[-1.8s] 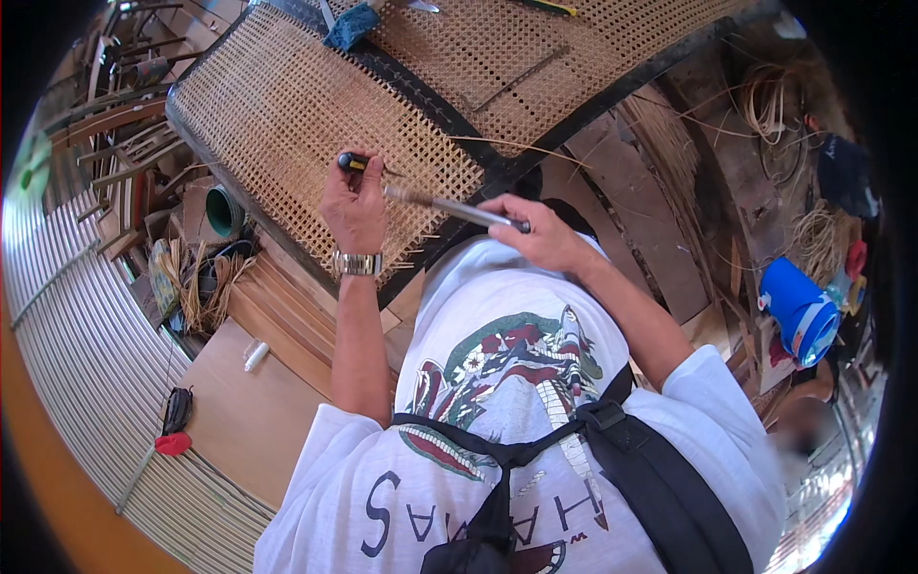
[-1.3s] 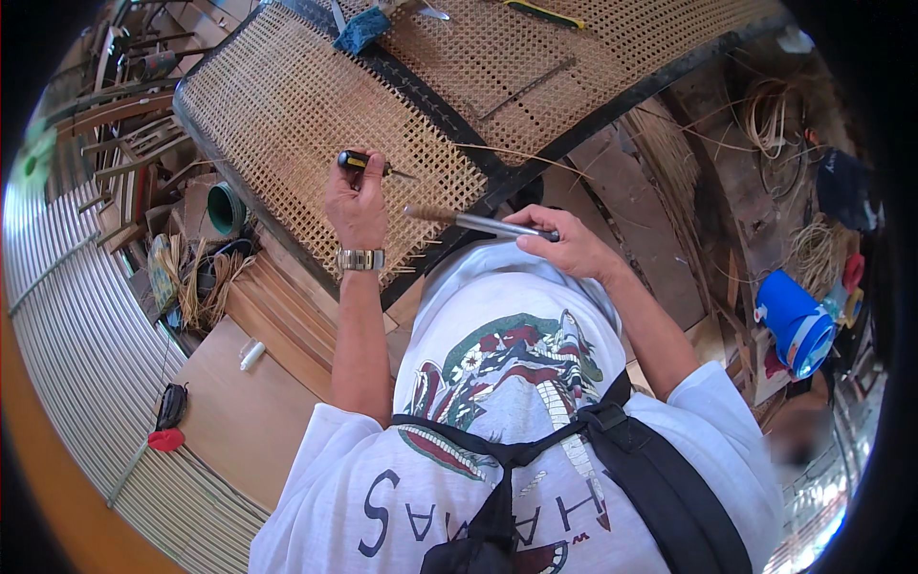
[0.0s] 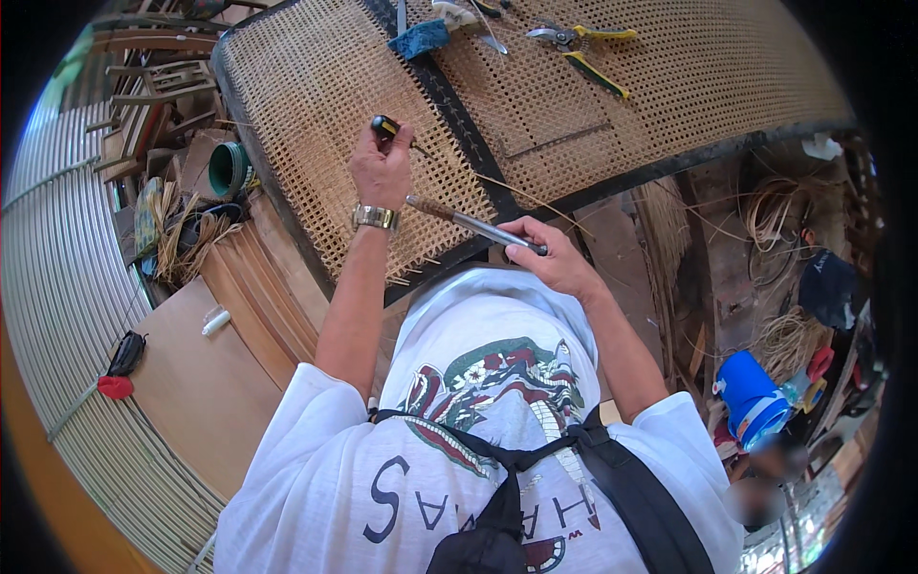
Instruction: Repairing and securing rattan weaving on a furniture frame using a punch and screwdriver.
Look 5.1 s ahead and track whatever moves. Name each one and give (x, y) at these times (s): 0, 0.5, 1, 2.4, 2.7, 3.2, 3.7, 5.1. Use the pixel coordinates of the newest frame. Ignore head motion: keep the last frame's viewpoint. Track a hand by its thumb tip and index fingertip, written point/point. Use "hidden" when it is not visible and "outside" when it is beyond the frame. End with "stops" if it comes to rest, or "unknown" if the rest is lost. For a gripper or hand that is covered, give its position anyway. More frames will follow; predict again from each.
black and yellow screwdriver: (392, 132) (397, 131) (381, 119) (381, 105) (376, 107) (374, 106) (372, 100) (368, 95)
metal punch rod with brown tip: (476, 225) (470, 220) (468, 202) (467, 168) (455, 205) (468, 185) (453, 193) (444, 170)
left hand: (407, 127)/(395, 128) (415, 125)/(402, 126) (403, 113)/(387, 115) (399, 98)/(381, 104) (394, 101)/(378, 107) (397, 98)/(381, 104) (388, 93)/(373, 99) (380, 86)/(363, 93)
right hand: (508, 252)/(499, 234) (496, 236)/(488, 219) (492, 220)/(484, 202) (492, 196)/(483, 178) (487, 222)/(475, 205) (499, 207)/(491, 186) (482, 208)/(472, 191) (469, 189)/(462, 176)

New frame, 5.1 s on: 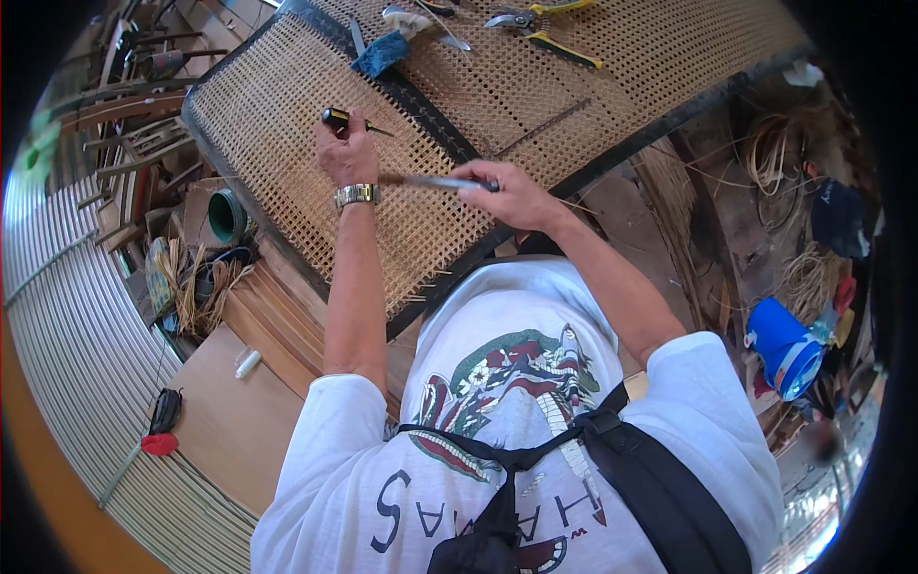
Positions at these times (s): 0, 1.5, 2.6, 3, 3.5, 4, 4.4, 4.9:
black and yellow screwdriver: (344, 121) (324, 104) (307, 101) (299, 102) (301, 100) (337, 98) (354, 134) (370, 182)
metal punch rod with brown tip: (436, 181) (412, 167) (404, 152) (402, 147) (430, 121) (529, 137) (536, 172) (552, 205)
left hand: (354, 110)/(340, 119) (338, 91)/(322, 102) (321, 85)/(310, 94) (311, 84)/(301, 95) (314, 82)/(302, 92) (351, 89)/(338, 93) (364, 121)/(354, 124) (382, 170)/(372, 172)
right hand: (465, 194)/(455, 182) (441, 181)/(431, 170) (429, 160)/(422, 151) (432, 162)/(426, 153) (460, 141)/(453, 132) (557, 167)/(549, 157) (564, 200)/(556, 189) (581, 233)/(572, 222)

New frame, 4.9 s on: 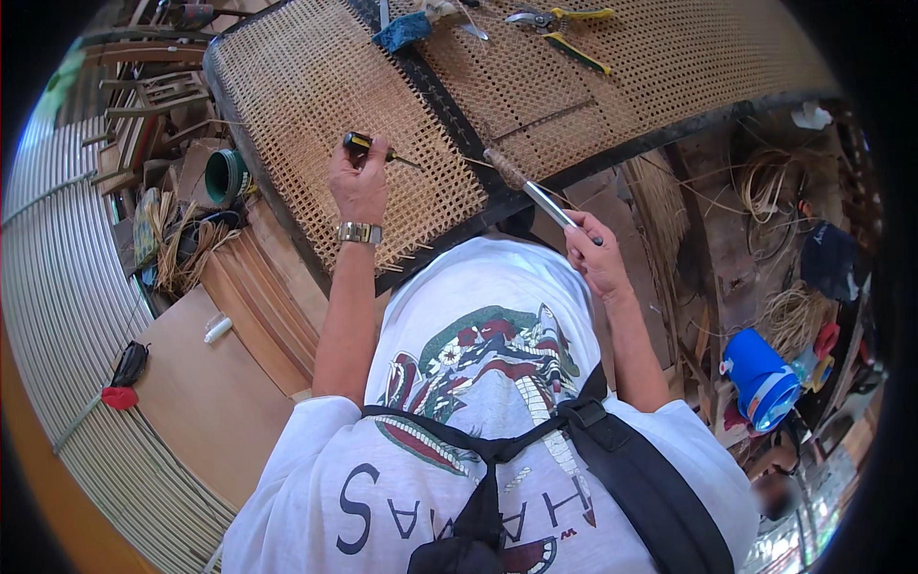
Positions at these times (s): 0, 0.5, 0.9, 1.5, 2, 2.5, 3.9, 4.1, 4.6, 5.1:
black and yellow screwdriver: (369, 148) (418, 149) (441, 228) (414, 293) (409, 290) (438, 335) (436, 277) stops
metal punch rod with brown tip: (542, 198) (535, 199) (493, 103) (518, 168) (480, 126) (451, 99) (508, 75) (500, 74) (487, 84) (474, 82)
left hand: (382, 137)/(372, 139) (432, 142)/(423, 146) (448, 236)/(433, 227) (423, 294)/(409, 283) (420, 286)/(403, 276) (445, 324)/(423, 323) (445, 269)/(415, 263) (445, 270)/(415, 265) (446, 271)/(421, 267) (452, 274)/(429, 267)
right hand: (567, 228)/(559, 218) (564, 230)/(556, 216) (539, 140)/(523, 124) (556, 203)/(547, 192) (528, 153)/(517, 145) (500, 103)/(483, 103) (556, 90)/(536, 89) (550, 89)/(531, 87) (535, 97)/(517, 93) (522, 97)/(505, 93)

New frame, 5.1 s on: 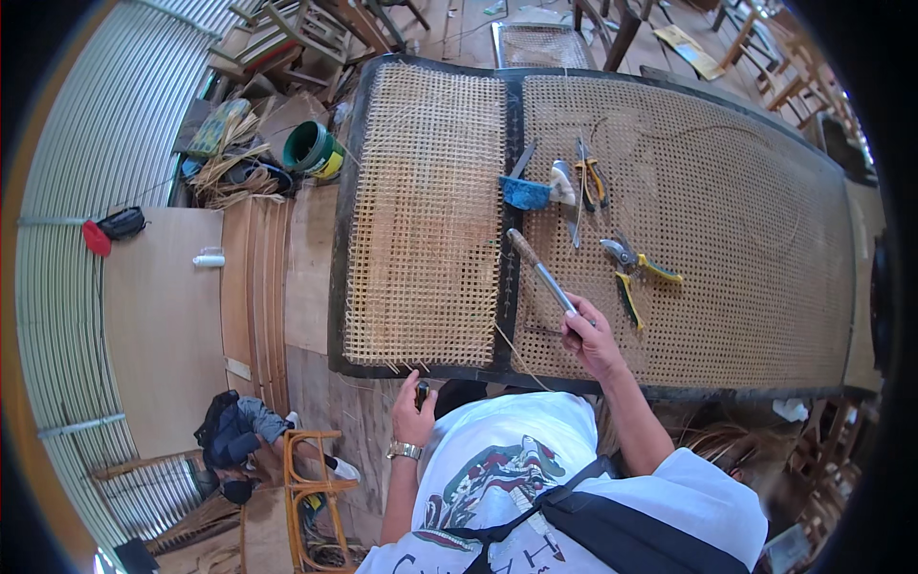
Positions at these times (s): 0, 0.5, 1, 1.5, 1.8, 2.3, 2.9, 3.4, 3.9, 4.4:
black and yellow screwdriver: (422, 392) (395, 389) (358, 385) (371, 392) (379, 396) (392, 403) (358, 331) (406, 150) (424, 136) (442, 126)
metal punch rod with brown tip: (545, 276) (523, 313) (464, 365) (450, 364) (477, 366) (527, 353) (512, 333) (484, 297) (464, 255) (460, 231)
left hand: (432, 394)/(419, 377) (403, 399)/(400, 386) (366, 393)/(361, 387) (380, 434)/(374, 427) (383, 440)/(379, 429) (403, 408)/(390, 405) (378, 332)/(374, 326) (412, 144)/(408, 141) (432, 130)/(427, 127) (455, 125)/(445, 122)
right hand: (568, 314)/(560, 296) (528, 359)/(531, 338) (469, 408)/(474, 387) (462, 400)/(460, 378) (486, 403)/(484, 382) (529, 390)/(527, 369) (517, 368)/(515, 350) (483, 332)/(483, 317) (475, 287)/(471, 272) (470, 263)/(467, 251)

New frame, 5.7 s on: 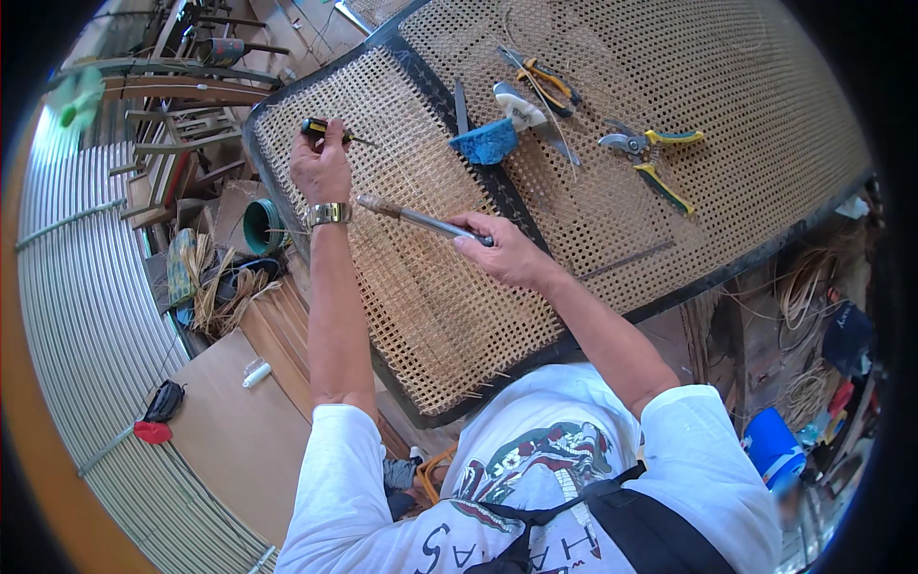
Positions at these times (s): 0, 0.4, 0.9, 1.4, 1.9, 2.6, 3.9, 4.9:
black and yellow screwdriver: (326, 131) (357, 118) (344, 111) (338, 113) (349, 114) (353, 111) (351, 127) (338, 118)
metal punch rod with brown tip: (425, 221) (428, 190) (406, 201) (410, 201) (405, 200) (446, 164) (448, 167) (443, 196)
left hand: (341, 118)/(334, 123) (369, 113)/(356, 117) (354, 103)/(343, 107) (350, 106)/(338, 112) (365, 108)/(349, 112) (369, 106)/(353, 110) (367, 121)/(352, 126) (352, 107)/(339, 114)
right hand: (456, 242)/(447, 226) (445, 220)/(439, 209) (433, 219)/(425, 208) (440, 220)/(433, 207) (429, 210)/(421, 203) (470, 190)/(463, 180) (465, 198)/(459, 187) (467, 223)/(459, 211)

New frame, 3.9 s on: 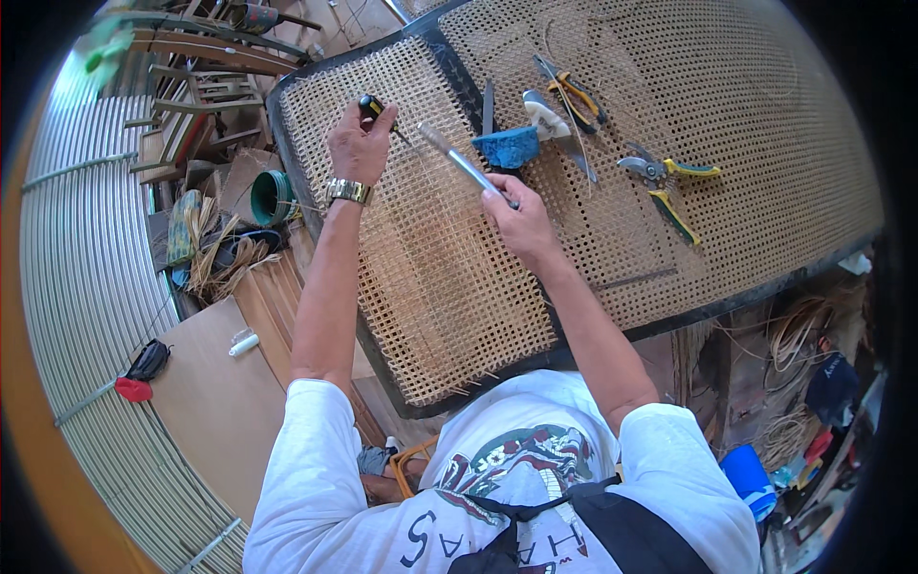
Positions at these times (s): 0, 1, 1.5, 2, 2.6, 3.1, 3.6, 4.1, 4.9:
black and yellow screwdriver: (377, 112) (366, 101) (388, 99) (383, 103) (375, 87) (381, 89) (364, 80) (383, 91) (387, 105)
metal punch rod with brown tip: (468, 165) (459, 192) (433, 189) (457, 173) (427, 173) (431, 171) (441, 159) (466, 178) (503, 166)
left hand: (393, 108)/(378, 111) (381, 92)/(367, 97) (405, 93)/(386, 95) (403, 96)/(387, 99) (390, 80)/(373, 86) (397, 81)/(381, 87) (386, 70)/(369, 78) (406, 82)/(387, 89) (406, 101)/(393, 101)
right hand: (480, 197)/(475, 186) (478, 222)/(472, 209) (461, 211)/(455, 199) (475, 204)/(471, 192) (454, 193)/(449, 182) (456, 187)/(451, 177) (465, 184)/(462, 175) (483, 204)/(479, 192) (516, 199)/(512, 185)

